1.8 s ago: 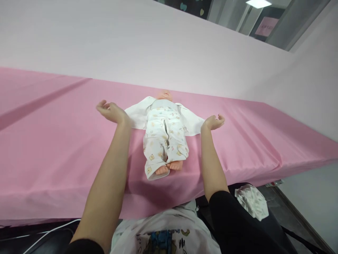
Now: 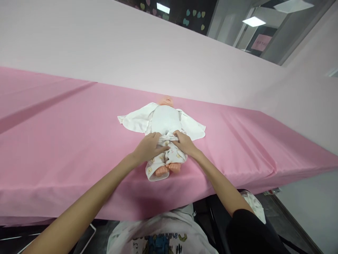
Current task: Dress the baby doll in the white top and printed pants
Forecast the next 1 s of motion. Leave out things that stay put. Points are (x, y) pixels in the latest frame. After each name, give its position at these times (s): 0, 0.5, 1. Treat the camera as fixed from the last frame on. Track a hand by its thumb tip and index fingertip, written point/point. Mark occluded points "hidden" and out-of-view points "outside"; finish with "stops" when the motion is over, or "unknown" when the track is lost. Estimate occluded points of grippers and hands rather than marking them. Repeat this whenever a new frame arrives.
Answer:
printed baby pants: (167, 152) (167, 154) (167, 161)
left hand: (169, 144)/(161, 142) (170, 157)/(164, 146) (169, 177)/(167, 154)
right hand: (171, 139)/(172, 138) (172, 155)/(174, 142) (171, 173)/(176, 154)

